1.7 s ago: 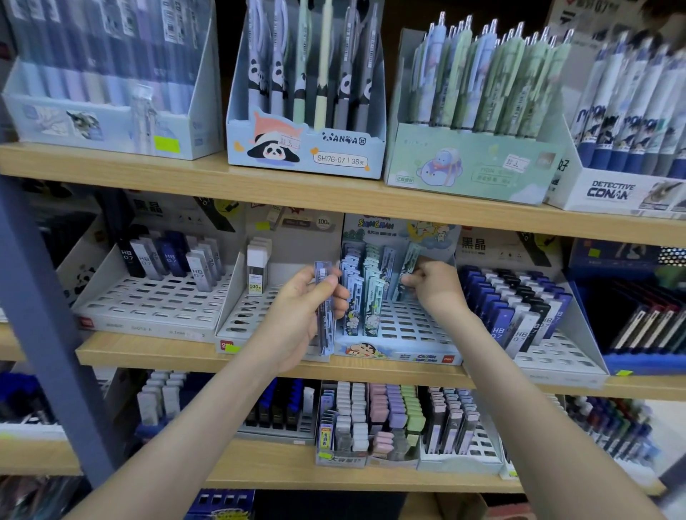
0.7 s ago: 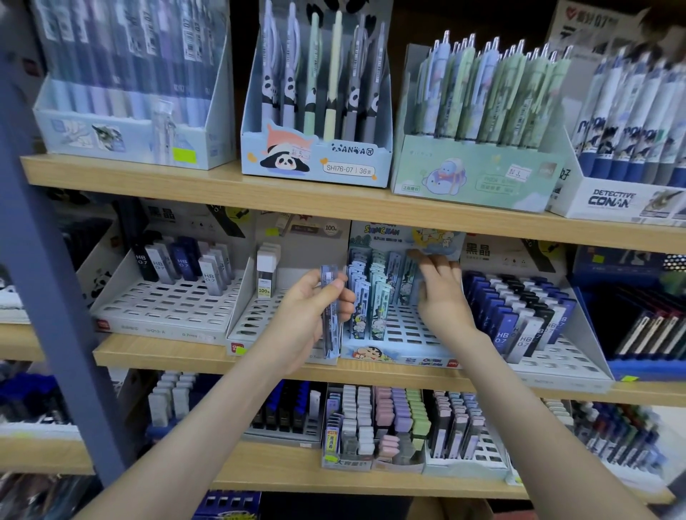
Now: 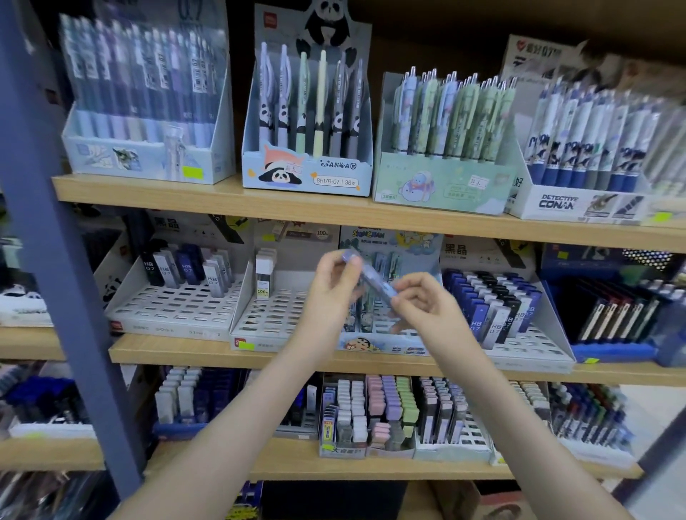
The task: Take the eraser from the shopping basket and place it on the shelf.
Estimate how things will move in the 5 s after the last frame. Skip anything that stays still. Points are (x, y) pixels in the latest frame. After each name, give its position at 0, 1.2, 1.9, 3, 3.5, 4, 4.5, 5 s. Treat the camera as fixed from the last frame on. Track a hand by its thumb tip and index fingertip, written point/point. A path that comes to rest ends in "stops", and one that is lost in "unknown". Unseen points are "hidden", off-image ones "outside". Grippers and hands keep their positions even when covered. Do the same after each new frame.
blue cartoon-print lead case: (372, 278) (399, 275) (392, 276) (392, 276) (373, 287) hidden hidden hidden
left hand: (356, 258)/(359, 255) (364, 297)/(360, 252) (366, 307)/(371, 275) (368, 310)/(370, 276) (235, 430)/(241, 391) outside outside outside
right hand: (393, 298)/(394, 290) (408, 260)/(410, 255) (399, 263)/(397, 264) (395, 276)/(383, 255) (268, 416)/(255, 381) outside outside outside

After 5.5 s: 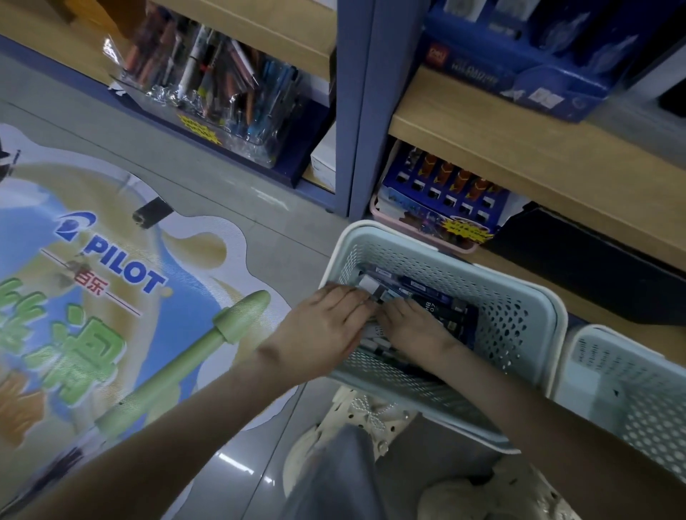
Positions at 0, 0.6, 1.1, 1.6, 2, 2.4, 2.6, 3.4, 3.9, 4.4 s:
clear white-capped lead case: hidden hidden hidden hidden (411, 312) (458, 292) (490, 293) hidden hidden hidden
clear white-capped lead case: hidden (398, 290) (376, 312) (361, 312) (373, 274) (415, 261) (447, 247) hidden hidden hidden
gray HB lead case: hidden (388, 306) (355, 332) (337, 334) hidden hidden hidden hidden hidden hidden
left hand: (366, 325)/(364, 301) (355, 312)/(359, 288) (320, 310)/(334, 304) (313, 298)/(333, 287) (386, 292)/(374, 295) (443, 296)/(447, 286) (476, 290)/(456, 247) unknown
right hand: (392, 316)/(382, 309) (416, 322)/(426, 276) (391, 350)/(377, 319) (394, 345)/(374, 328) (411, 306)/(407, 284) (472, 277)/(461, 252) (507, 271)/(490, 238) unknown

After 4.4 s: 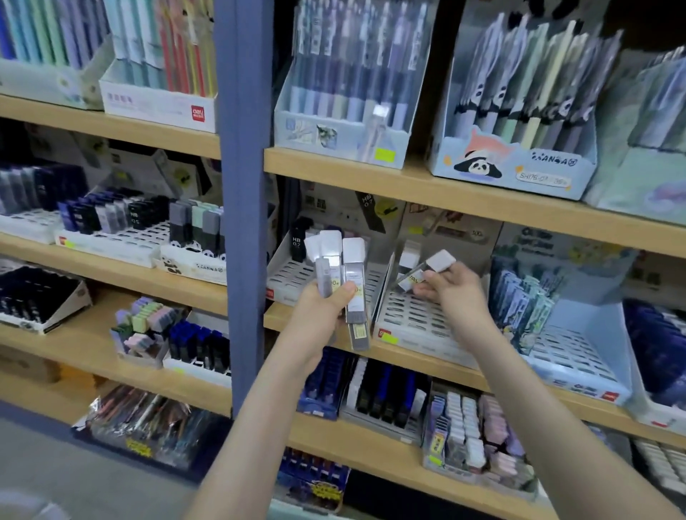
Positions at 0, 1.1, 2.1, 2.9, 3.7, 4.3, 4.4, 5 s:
clear white-capped lead case: (426, 270) (402, 275) (405, 264) hidden hidden hidden hidden hidden
clear white-capped lead case: (356, 292) (361, 296) (418, 269) (404, 274) (403, 272) (403, 270) (403, 270) hidden
clear white-capped lead case: hidden hidden (347, 303) (355, 309) (395, 286) (425, 273) (421, 274) (402, 279)
clear white-capped lead case: (332, 265) (338, 275) (328, 267) (338, 273) (351, 271) (335, 273) stops
gray HB lead case: (324, 281) (330, 289) (318, 284) (327, 288) (340, 289) (326, 290) stops
left hand: (352, 278)/(354, 279) (359, 287)/(364, 283) (346, 282)/(348, 279) (353, 287)/(354, 284) (368, 291)/(372, 289) (355, 285)/(360, 284) stops
right hand: (428, 271)/(426, 265) (416, 272)/(405, 245) (417, 265)/(418, 258) (409, 266)/(407, 243) (396, 278)/(396, 268) (427, 269)/(434, 255) (422, 273)/(428, 253) (404, 276)/(396, 240)

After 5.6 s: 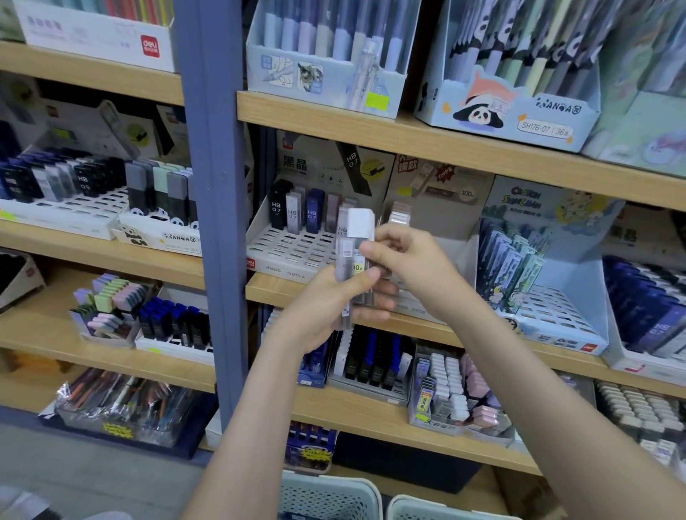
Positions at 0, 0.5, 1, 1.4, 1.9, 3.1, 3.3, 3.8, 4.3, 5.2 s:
clear white-capped lead case: (361, 252) (381, 253) (403, 241) (372, 243) (406, 243) hidden hidden hidden hidden (411, 253)
clear white-capped lead case: hidden (355, 245) (337, 246) (343, 243) (333, 244) (375, 246) (345, 238) (355, 245) (429, 248) (649, 302)
gray HB lead case: (344, 277) (338, 274) (321, 269) (330, 266) (326, 260) (368, 288) (384, 255) (395, 249) (514, 261) outside
left hand: (382, 269)/(392, 269) (375, 264)/(385, 256) (352, 258)/(363, 258) (365, 265)/(363, 267) (345, 242)/(354, 263) (375, 253)/(396, 276) (351, 248)/(372, 259) (375, 262)/(381, 269) (437, 259)/(454, 274) (665, 328)/(673, 333)
right hand: (360, 245)/(361, 250) (384, 245)/(376, 233) (414, 234)/(410, 221) (384, 232)/(378, 219) (419, 233)/(419, 226) (370, 246)/(378, 259) (412, 232)/(400, 227) (407, 237)/(402, 220) (520, 248)/(515, 245) outside

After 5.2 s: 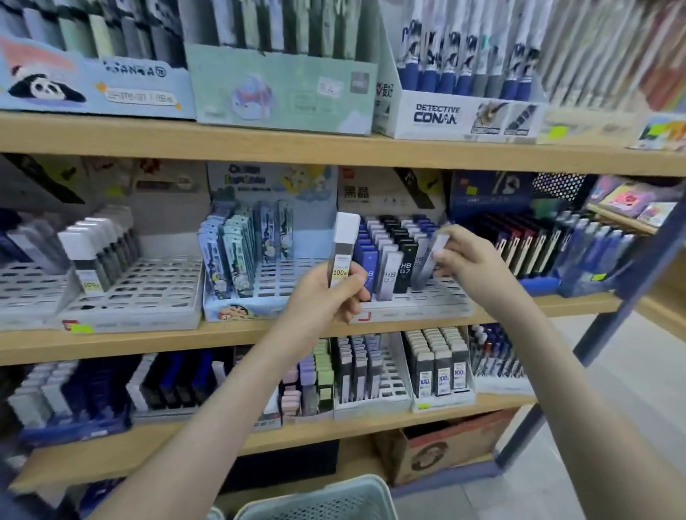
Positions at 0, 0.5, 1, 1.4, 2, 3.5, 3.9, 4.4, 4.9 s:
clear white-capped lead case: (343, 254) (351, 260) (271, 285) (47, 264) (59, 277) hidden hidden hidden hidden
gray HB lead case: (431, 259) (424, 268) (418, 268) stops
left hand: (363, 275)/(364, 279) (370, 281)/(375, 284) (278, 312)/(290, 310) (14, 336)/(8, 313) (76, 334)/(77, 314) outside outside outside outside
right hand: (435, 247)/(425, 243) (422, 266)/(432, 250) (274, 270)/(276, 274) (68, 252)/(56, 251) (67, 273)/(59, 244) outside outside outside outside

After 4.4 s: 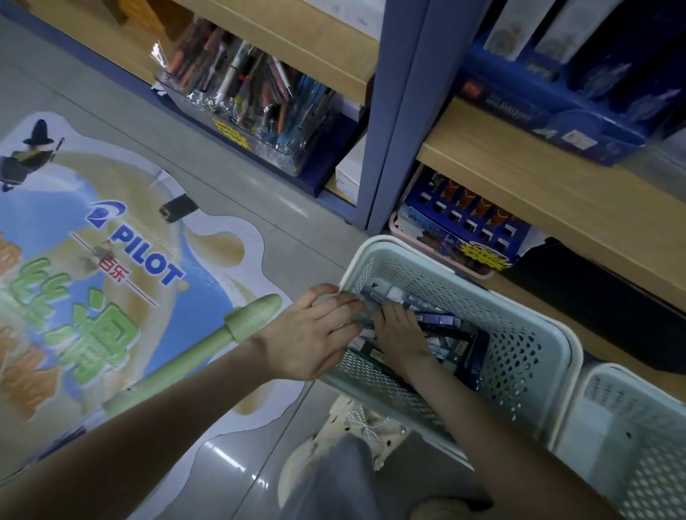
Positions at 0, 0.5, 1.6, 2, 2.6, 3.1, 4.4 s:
left hand: (346, 334)/(356, 320) (351, 334)/(356, 319) (372, 354)/(392, 311) (476, 353)/(480, 333) unknown
right hand: (384, 344)/(380, 309) (376, 334)/(378, 323) (415, 353)/(405, 317) (461, 327)/(466, 298) unknown

